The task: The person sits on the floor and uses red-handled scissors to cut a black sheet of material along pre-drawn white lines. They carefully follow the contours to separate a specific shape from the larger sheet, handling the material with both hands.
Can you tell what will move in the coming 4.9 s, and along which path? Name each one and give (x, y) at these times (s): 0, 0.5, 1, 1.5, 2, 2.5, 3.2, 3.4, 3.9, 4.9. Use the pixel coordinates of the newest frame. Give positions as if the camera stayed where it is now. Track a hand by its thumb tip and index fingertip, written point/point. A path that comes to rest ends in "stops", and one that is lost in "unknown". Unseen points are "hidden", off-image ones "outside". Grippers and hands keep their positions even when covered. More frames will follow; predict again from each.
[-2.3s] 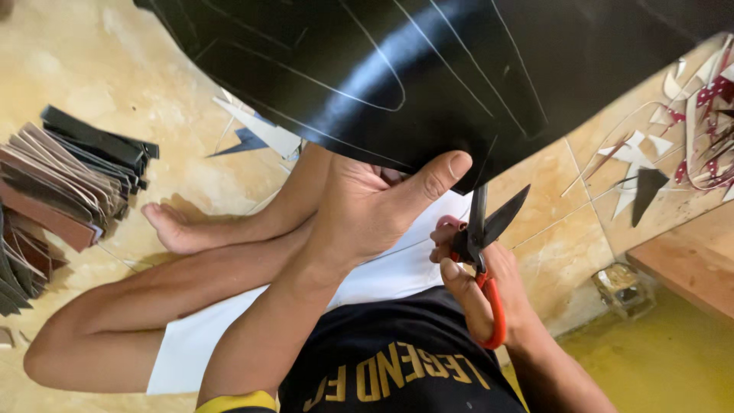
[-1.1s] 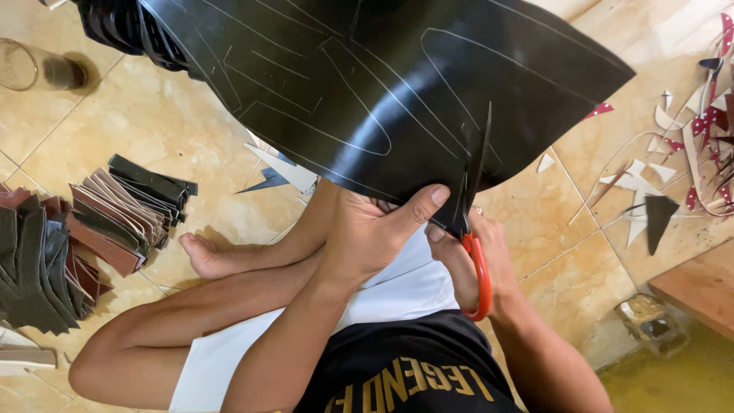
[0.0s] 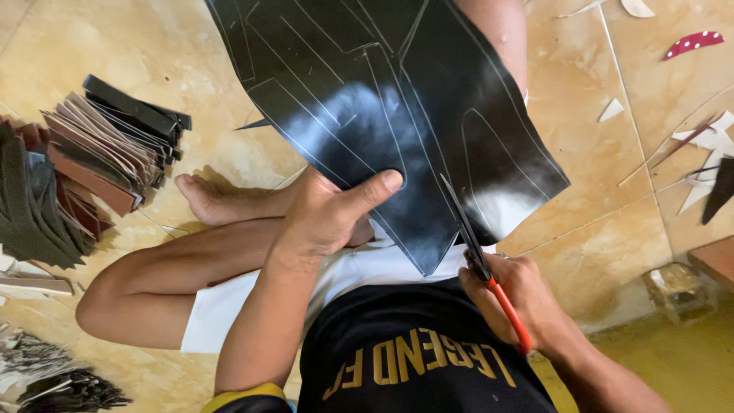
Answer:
red-handled scissors: (482, 264) (492, 269) (492, 273) (482, 254) (481, 236) (475, 231) (472, 234) (471, 227) (482, 233) (467, 226)
black sheet with white lines: (384, 115) (407, 128) (405, 129) (406, 136) (380, 124) (378, 121) (364, 110) (372, 118) (370, 114) (350, 107)
left hand: (394, 178)/(387, 125) (422, 204)/(415, 145) (417, 209)/(408, 141) (422, 219)/(414, 146) (394, 185)/(395, 151) (368, 176)/(376, 143) (364, 174)/(360, 125) (370, 193)/(372, 145) (359, 209)/(364, 152) (335, 216)/(263, 92)
right hand: (469, 278)/(483, 288) (477, 287)/(487, 291) (472, 286)/(484, 295) (466, 273)/(471, 273) (463, 251)/(457, 241) (465, 246)/(465, 250) (472, 255)/(477, 257) (466, 254)/(455, 232) (460, 249)/(467, 254) (450, 248)/(451, 243)

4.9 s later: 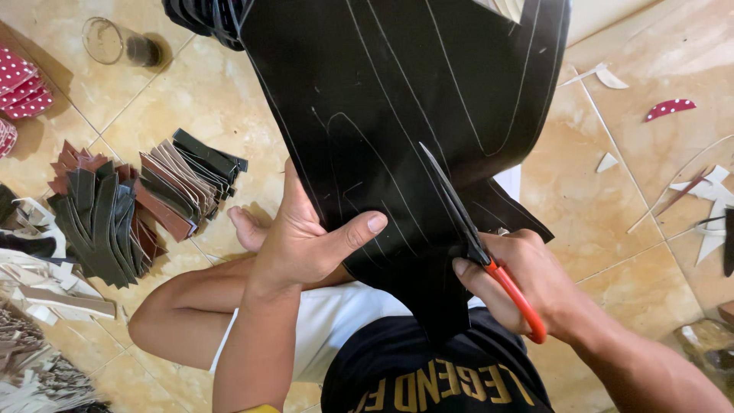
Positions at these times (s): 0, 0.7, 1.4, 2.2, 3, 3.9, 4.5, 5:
red-handled scissors: (482, 252) (473, 235) (465, 213) (484, 182) (577, 96) (413, 227) (407, 245) (408, 259)
black sheet with white lines: (396, 143) (387, 150) (368, 196) (380, 209) (385, 179) (253, 196) (203, 215) (203, 209)
left hand: (377, 221)/(337, 131) (387, 248)/(346, 140) (368, 226)/(349, 160) (378, 259)/(373, 186) (339, 273)/(356, 238) (250, 241)/(239, 189) (252, 247)/(233, 202) (262, 245)/(247, 205)
right hand: (466, 270)/(467, 269) (465, 253)/(475, 250) (431, 234)/(431, 209) (446, 182)/(445, 176) (456, 49)/outside (362, 253)/(354, 238) (385, 274)/(397, 259) (386, 274)/(393, 258)

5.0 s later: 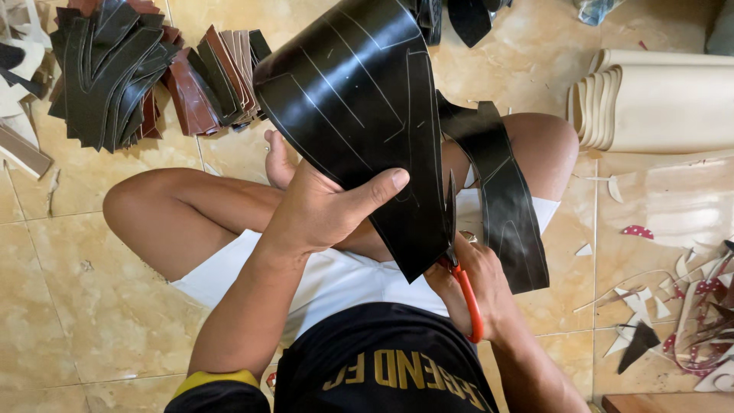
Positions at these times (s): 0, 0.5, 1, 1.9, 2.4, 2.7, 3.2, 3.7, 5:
red-handled scissors: (454, 257) (455, 267) (463, 245) (452, 257) (453, 270) (458, 276) (403, 247) (411, 236) (408, 219)
black sheet with white lines: (361, 120) (362, 123) (383, 135) (363, 154) (390, 167) (378, 184) (385, 102) (384, 42) (379, 64)
left hand: (400, 179)/(403, 140) (401, 184)/(406, 146) (421, 208)/(432, 174) (360, 195)/(367, 157) (354, 227)/(370, 165) (325, 207)/(368, 142) (372, 176)/(278, 109) (351, 168)/(322, 80) (340, 165)/(315, 80)
right hand: (430, 263)/(434, 253) (436, 269)/(440, 284) (438, 249)/(440, 245) (433, 267)/(433, 270) (437, 283)/(436, 275) (444, 295)/(448, 298) (379, 248)/(373, 263) (388, 252)/(390, 250) (384, 236)/(385, 238)

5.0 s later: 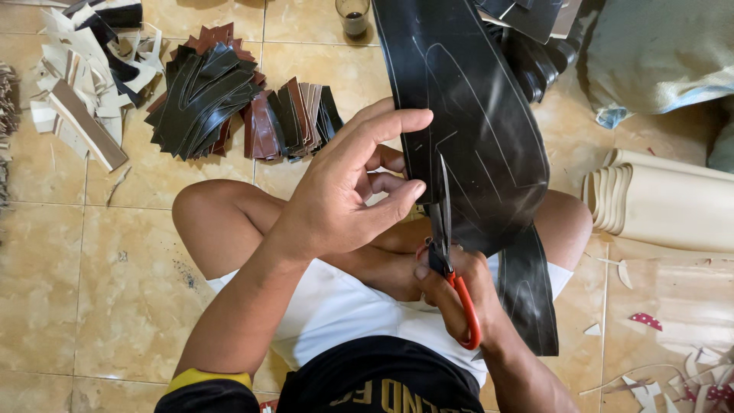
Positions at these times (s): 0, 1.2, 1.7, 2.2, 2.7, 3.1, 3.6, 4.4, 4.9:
red-handled scissors: (445, 259) (432, 259) (450, 255) (453, 364) (455, 350) (456, 344) (462, 354) (456, 354) (451, 370)
black sheet with white lines: (464, 126) (414, 108) (434, 136) (361, 314) (434, 270) (437, 234) (433, 230) (422, 210) (427, 209)
left hand: (415, 192)/(419, 128) (406, 181)/(397, 92) (423, 206)/(420, 133) (340, 271)/(394, 191) (393, 319)/(457, 238) (404, 285)/(439, 222) (405, 281)/(423, 204) (405, 242)/(400, 163) (416, 246)/(416, 168)
right hand: (422, 270)/(421, 273) (415, 262)/(416, 269) (413, 254)/(420, 245) (434, 382)/(430, 381) (466, 387)/(430, 357) (461, 378)/(436, 362) (440, 374)/(425, 340) (420, 333)/(420, 328) (425, 310)/(418, 313)

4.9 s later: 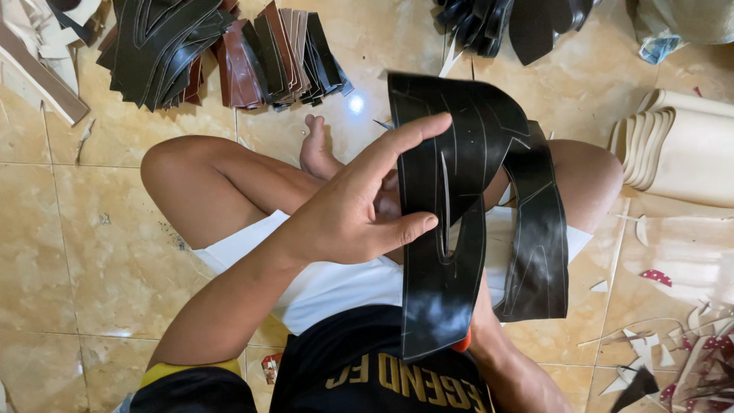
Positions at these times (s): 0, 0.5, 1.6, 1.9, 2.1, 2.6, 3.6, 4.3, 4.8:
red-handled scissors: (459, 327) (457, 323) (474, 285) (487, 293) (576, 276) outside (554, 246) (478, 291) (481, 297)
black sheet with white lines: (450, 172) (476, 134) (522, 177) (519, 167) (517, 108) (620, 233) (524, 218) stops
black forked cut-out piece: hidden hidden hidden (416, 245) (437, 215) (537, 310) (440, 184) (436, 146) (436, 150)
left hand: (435, 220)/(439, 118) (440, 224)/(432, 114) (421, 253)/(498, 174) (422, 241)/(482, 148) (449, 214)/(476, 91) (549, 278)/(575, 184) (438, 215)/(433, 187) (420, 179)/(428, 161) (426, 185)/(428, 175)
right hand: (434, 265)/(427, 268) (420, 281)/(419, 264) (456, 298)/(457, 291) (468, 294)/(474, 303) (525, 275)/(520, 248) (653, 307)/(650, 292) (477, 234)/(482, 223) (441, 276)/(444, 289) (448, 282)/(453, 293)

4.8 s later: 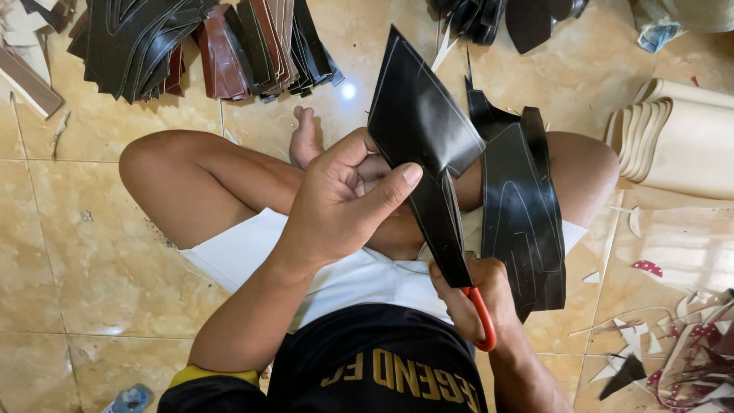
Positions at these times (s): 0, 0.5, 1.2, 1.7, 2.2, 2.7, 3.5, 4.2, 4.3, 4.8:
red-handled scissors: (470, 287) (476, 273) (476, 272) (471, 268) (492, 254) (588, 287) (500, 315) (477, 283) stops
black sheet with white lines: (520, 212) (520, 212) (520, 212) (520, 212) (520, 212) (538, 218) (531, 149) (541, 171) (542, 148) (554, 151)
black forked cut-out piece: (422, 135) (423, 141) (419, 146) (408, 156) (200, 30) hidden hidden hidden hidden hidden
left hand: (412, 173)/(415, 163) (404, 176)/(404, 170) (400, 179)/(399, 176) (392, 184)/(395, 174) (113, 34)/(113, 30) (488, 260)/(476, 214) (486, 199)/(484, 165) (484, 207)/(487, 142) (480, 209)/(491, 155) (481, 217)/(489, 160)
right hand: (436, 272)/(442, 283) (454, 282)/(462, 287) (453, 278)/(471, 291) (452, 266)/(469, 286) (466, 255)/(471, 259) (562, 282)/(598, 285) (483, 319)/(473, 312) (453, 285)/(453, 275) (453, 287)/(449, 267) (451, 282)/(450, 283)

